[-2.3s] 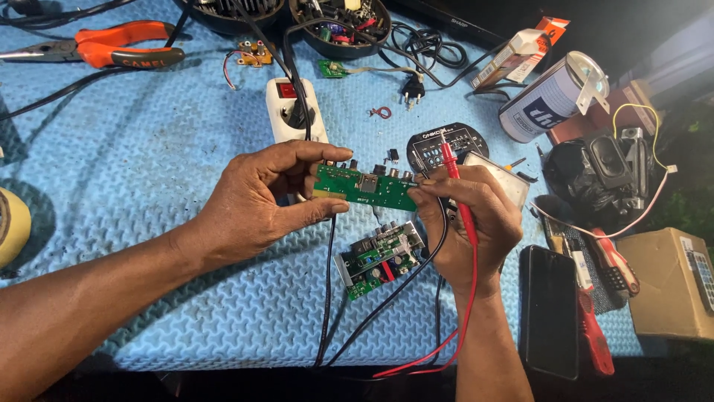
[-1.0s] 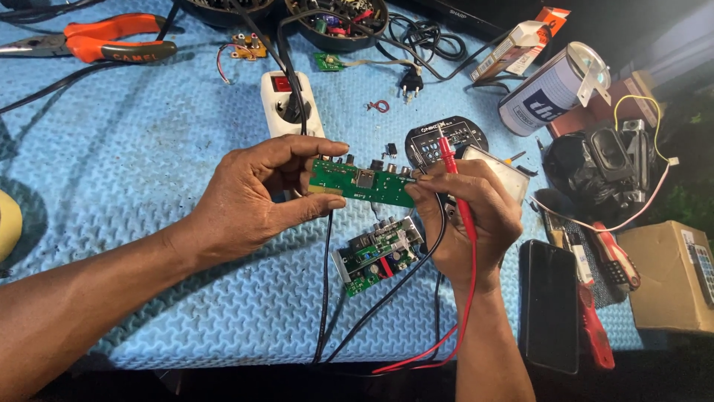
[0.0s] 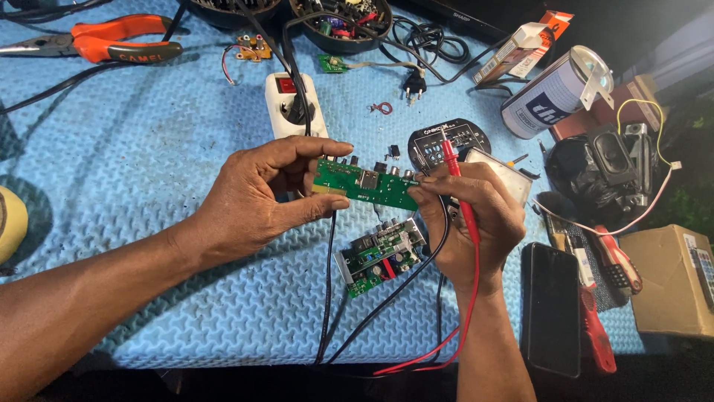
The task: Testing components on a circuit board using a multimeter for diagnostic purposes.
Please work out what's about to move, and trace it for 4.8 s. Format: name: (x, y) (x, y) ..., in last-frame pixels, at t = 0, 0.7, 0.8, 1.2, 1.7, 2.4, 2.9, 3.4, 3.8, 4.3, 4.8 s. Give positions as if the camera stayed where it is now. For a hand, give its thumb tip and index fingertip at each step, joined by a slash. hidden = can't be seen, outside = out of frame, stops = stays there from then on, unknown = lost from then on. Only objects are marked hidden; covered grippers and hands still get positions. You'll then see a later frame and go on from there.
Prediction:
narrow green circuit board with ports: (367, 183) (367, 183) (367, 183) (366, 183) (368, 183) (367, 184) (367, 182) (357, 178) (352, 175) (352, 182) (354, 206)
red multimeter probe: (459, 184) (458, 184) (458, 184) (458, 183) (458, 184) (457, 184) (457, 185) (441, 196) (438, 192) (440, 192) (428, 198)
black multimeter test lead: (431, 188) (430, 188) (430, 188) (430, 188) (430, 188) (430, 189) (429, 190) (417, 204) (414, 202) (420, 208) (408, 212)
left hand: (342, 206)/(350, 152) (343, 207)/(351, 153) (343, 208)/(351, 153) (343, 208)/(351, 153) (344, 209)/(352, 154) (344, 209)/(352, 154) (342, 208)/(351, 151) (330, 184)/(344, 121) (322, 175)/(338, 116) (328, 182)/(344, 118) (341, 203)/(362, 149)
right hand: (412, 185)/(431, 188) (411, 186)/(429, 188) (411, 185)/(430, 187) (411, 184)/(428, 187) (410, 185)/(429, 187) (411, 185)/(428, 188) (410, 187)/(428, 187) (396, 200)/(412, 199) (397, 196)/(408, 196) (404, 189)/(409, 196) (386, 212)/(396, 200)

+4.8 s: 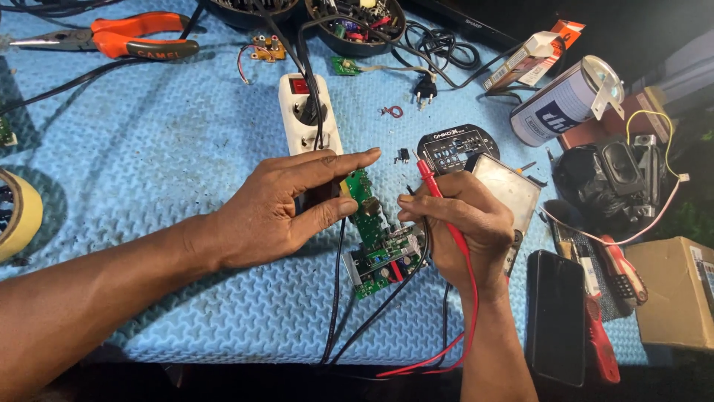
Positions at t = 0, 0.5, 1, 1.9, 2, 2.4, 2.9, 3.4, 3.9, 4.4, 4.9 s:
red multimeter probe: (440, 201) (434, 200) (427, 199) (433, 202) (432, 202) (421, 208) (429, 195) (428, 201) (468, 220) (457, 237) (401, 271)
black multimeter test lead: (419, 214) (410, 213) (405, 215) (356, 199) (358, 200) (367, 211) (360, 202) (347, 213) stops
left hand: (354, 204)/(377, 151) (347, 195)/(376, 161) (351, 195)/(369, 169) (350, 212)/(353, 205) (355, 214)/(352, 203) (360, 229)/(363, 214) (363, 204)/(357, 203) (363, 216)/(348, 215) stops
right hand: (397, 214)/(407, 203) (389, 216)/(395, 208) (387, 202)/(396, 196) (391, 205)/(404, 199) (390, 205)/(401, 198) (382, 211)/(394, 204) (395, 196)/(402, 190) (409, 194)/(396, 193) (460, 229)/(437, 198) (436, 215)/(436, 206) (395, 271)/(396, 261)

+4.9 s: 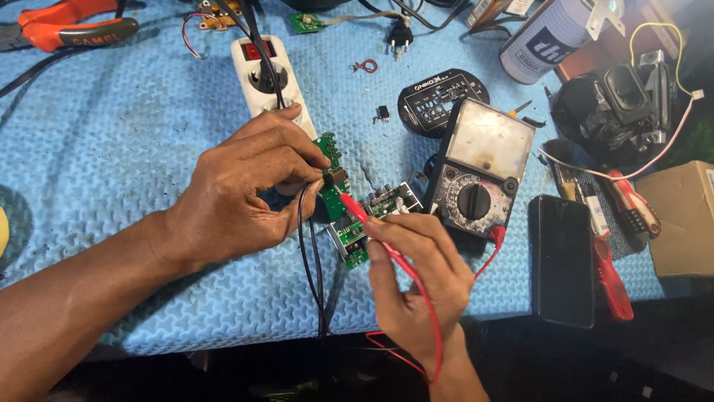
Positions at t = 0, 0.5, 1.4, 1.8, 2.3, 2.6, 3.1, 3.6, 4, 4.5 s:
red multimeter probe: (380, 238) (369, 234) (367, 227) stops
right hand: (374, 239)/(373, 228) (361, 230)/(359, 232) (357, 223)/(357, 220) stops

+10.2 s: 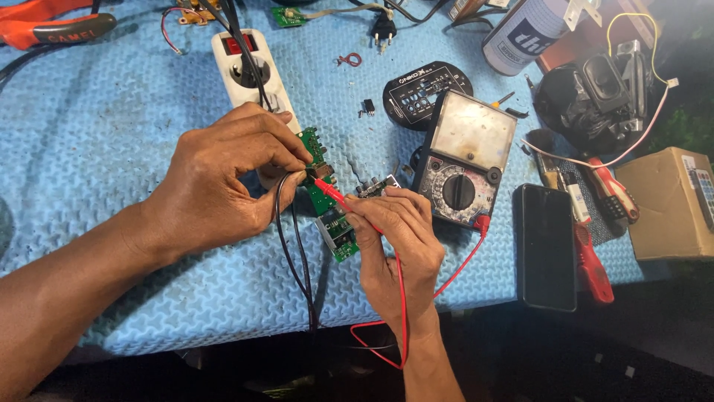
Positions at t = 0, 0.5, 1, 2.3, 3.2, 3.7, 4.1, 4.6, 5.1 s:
right hand: (351, 212)/(346, 208) (353, 213)/(347, 208) (354, 213)/(346, 210) (353, 213)/(345, 211) (351, 214)/(345, 210) (352, 214)/(344, 211) (351, 215)/(347, 219) (348, 220)/(343, 222) (357, 213)/(349, 210)

